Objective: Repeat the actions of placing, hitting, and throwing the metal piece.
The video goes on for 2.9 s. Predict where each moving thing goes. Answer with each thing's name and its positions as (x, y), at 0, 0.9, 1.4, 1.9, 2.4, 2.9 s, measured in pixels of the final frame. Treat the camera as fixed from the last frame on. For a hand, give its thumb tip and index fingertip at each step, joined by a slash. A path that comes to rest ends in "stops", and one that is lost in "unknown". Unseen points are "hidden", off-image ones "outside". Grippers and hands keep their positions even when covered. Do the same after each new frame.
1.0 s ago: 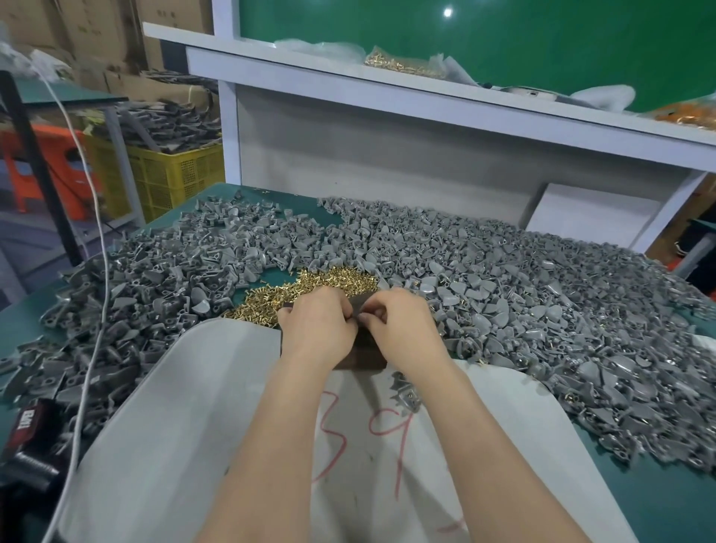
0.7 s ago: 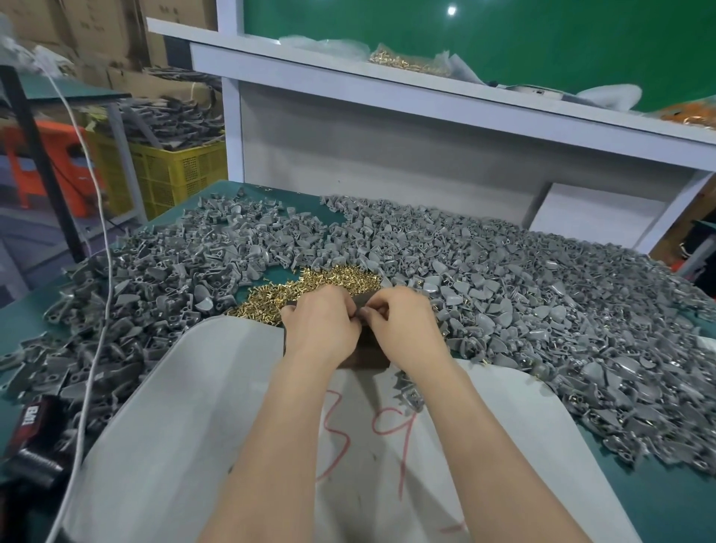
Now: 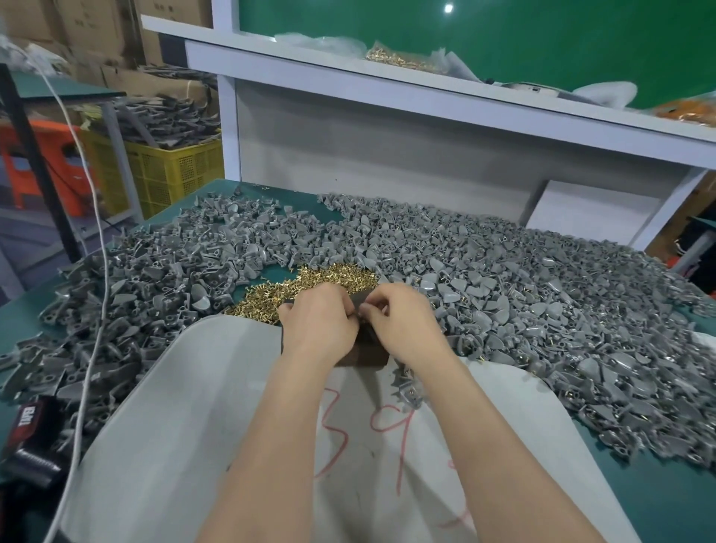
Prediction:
hammer with wooden handle: (361, 296) (397, 292) (413, 303) (405, 316) (428, 303) (445, 347)
small grey metal piece: (357, 313) (366, 314) (361, 314) (358, 317) (361, 313) (432, 301)
left hand: (351, 305)/(352, 313) (352, 306)/(353, 310) (347, 303)/(348, 308) (346, 302)/(347, 307) (348, 303)/(347, 310) (422, 305)/(428, 306)
right hand: (366, 299)/(365, 302) (409, 301)/(419, 303) (417, 303)/(402, 265) (409, 319)/(391, 274) (432, 307)/(423, 278) (439, 301)/(430, 295)

